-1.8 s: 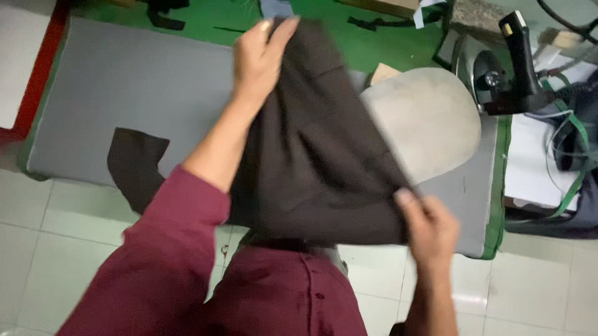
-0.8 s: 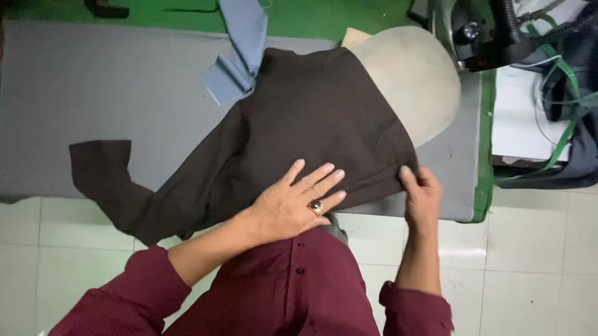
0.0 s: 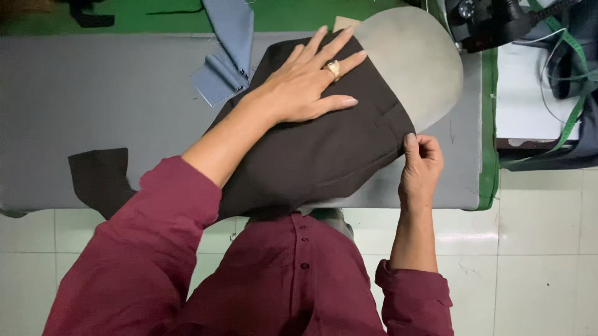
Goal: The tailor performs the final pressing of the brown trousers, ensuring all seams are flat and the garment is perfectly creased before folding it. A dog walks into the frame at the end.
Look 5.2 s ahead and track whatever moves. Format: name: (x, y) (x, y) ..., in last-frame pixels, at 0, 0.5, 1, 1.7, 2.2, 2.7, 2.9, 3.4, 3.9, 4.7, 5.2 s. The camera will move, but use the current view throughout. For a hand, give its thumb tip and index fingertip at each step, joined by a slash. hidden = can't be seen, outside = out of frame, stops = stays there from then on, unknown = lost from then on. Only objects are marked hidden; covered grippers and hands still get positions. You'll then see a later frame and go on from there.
brown trousers: (299, 145) (304, 145) (305, 143) (293, 133) (293, 120) (279, 104) (280, 110) (260, 105) stops
padded pressing ham on wooden stand: (388, 79) (388, 79) (388, 79) (344, 68) (351, 17) stops
light blue press cloth: (229, 49) (229, 49) (229, 49) (229, 49) (229, 49) (229, 49) (229, 49) (229, 49) (229, 49) (214, 28) (78, 177)
left hand: (352, 105)/(363, 59) (353, 83)/(358, 41) (352, 80)/(357, 47) (270, 120)/(267, 120) (255, 45)/(245, 56) (305, 171)/(310, 139) (308, 199)/(317, 155) (317, 203)/(328, 161) (313, 184)/(312, 129) (203, 65)/(187, 61) (88, 163)/(39, 111)
right hand: (411, 141)/(411, 150) (410, 147)/(419, 146) (306, 206)/(310, 206) (352, 101)/(378, 65) (363, 52)/(382, 40) (386, 118)/(388, 121) (353, 139)/(330, 139) (384, 137)/(400, 126) (325, 80)/(358, 42) (283, 92)/(318, 48) (215, 171)/(236, 89)

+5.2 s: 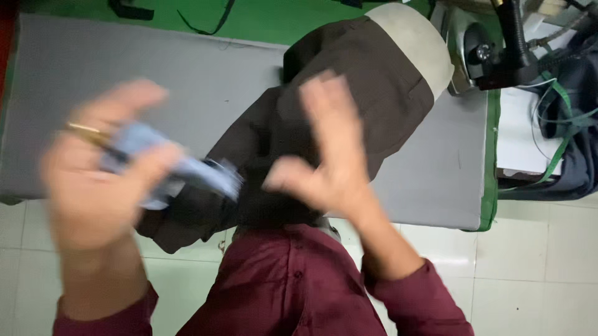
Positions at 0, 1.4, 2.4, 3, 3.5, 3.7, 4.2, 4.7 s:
light blue press cloth: (168, 166) (402, 106) (418, 106) (369, 134) stops
black steam iron: (491, 54) (491, 54) (429, 128) (355, 186) (390, 165) (357, 191) (351, 179) (389, 140)
left hand: (173, 154)/(144, 99) (388, 195)/(388, 145) (340, 171)/(330, 153) (347, 125)/(357, 93) (342, 93)/(354, 67) (342, 94)/(354, 67) (328, 71)/(339, 57) (349, 215)/(359, 186)
right hand: (281, 173)/(312, 99) (510, 36)/(533, 17) (454, 152)/(449, 119) (354, 221)/(355, 216) (393, 192)/(388, 189) (358, 230)/(358, 228) (337, 206)/(349, 183) (399, 122)/(413, 126)

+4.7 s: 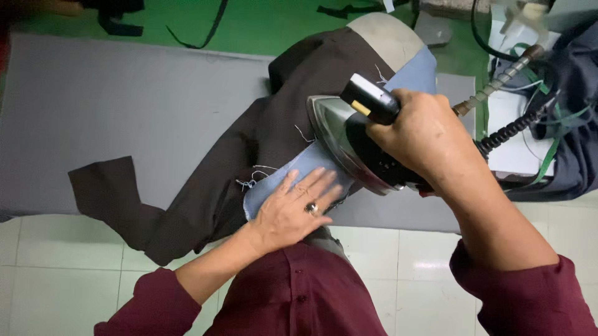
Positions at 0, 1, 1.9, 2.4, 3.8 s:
brown trousers: (271, 135) (271, 135) (271, 135) (271, 135) (295, 173)
light blue press cloth: (313, 163) (313, 163) (359, 137) hidden (247, 11)
black steam iron: (369, 145) (394, 147) (484, 112) (464, 58) (480, 44)
left hand: (335, 221)/(342, 191) (333, 234)/(347, 201) (280, 188)/(274, 184) unknown
right hand: (376, 127)/(391, 131) (403, 134)/(414, 123) (482, 90)/(489, 100) (460, 29)/(472, 39) (391, 169)/(397, 164)

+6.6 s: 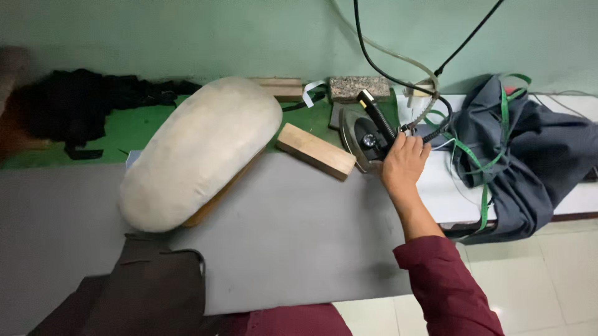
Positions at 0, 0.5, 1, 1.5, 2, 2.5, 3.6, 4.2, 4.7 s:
brown trousers: hidden (188, 285) (260, 215) (305, 203) (305, 203) (279, 208) (273, 249) (276, 254) (281, 299)
padded pressing ham on wooden stand: (199, 152) (199, 152) (199, 152) (199, 152) (199, 152) (199, 152) (190, 167) (154, 175) (154, 175)
black steam iron: (371, 138) (368, 140) (409, 174) (440, 204) (392, 136) (370, 130) (363, 131) stops
dark gray iron rest pad: (336, 116) (336, 116) (336, 116) (361, 141) (364, 149) hidden hidden hidden hidden
right hand: (381, 165)/(401, 145) (359, 133)/(373, 129) (402, 156)/(409, 167) (445, 188)/(447, 200) (399, 112)/(400, 123) (372, 101)/(374, 108) (305, 328)/(304, 317) outside outside

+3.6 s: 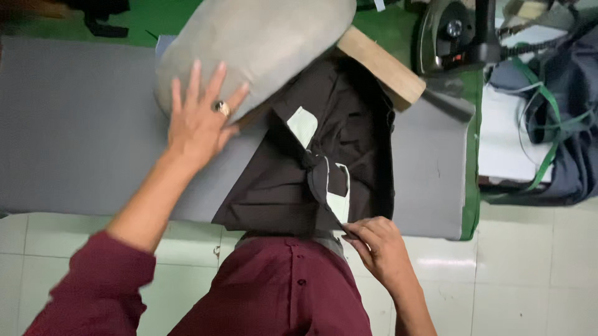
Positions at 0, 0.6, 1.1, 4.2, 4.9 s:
brown trousers: (318, 163) (319, 169) (332, 212) (243, 163) (212, 168)
padded pressing ham on wooden stand: (252, 42) (232, 18) stops
left hand: (231, 135)/(244, 87) (299, 138)/(316, 112) (327, 157)/(316, 149) unknown
right hand: (348, 242)/(348, 232) (358, 257)/(359, 251) (414, 311)/(416, 305) (367, 276)/(362, 273) (305, 265)/(305, 264)

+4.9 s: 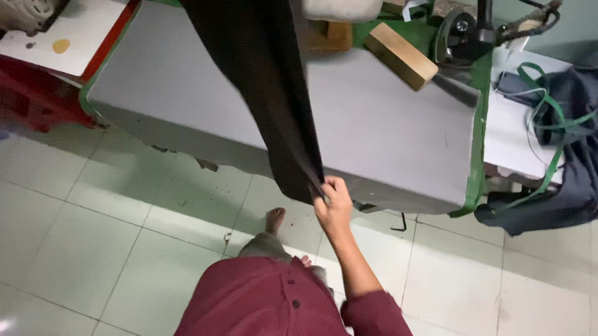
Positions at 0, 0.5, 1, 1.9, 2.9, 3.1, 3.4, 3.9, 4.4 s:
brown trousers: (266, 84) (183, 123) (262, 91) (258, 80) (257, 92) (258, 88) (260, 86) (282, 83) (284, 78)
right hand: (317, 197)/(316, 196) (379, 205)/(380, 197) (469, 185)/(482, 165) (451, 162)/(449, 183) (445, 158)/(444, 178) (441, 159)/(444, 174) (444, 157)/(449, 178) (474, 156)/(489, 168) (338, 141)/(356, 121)

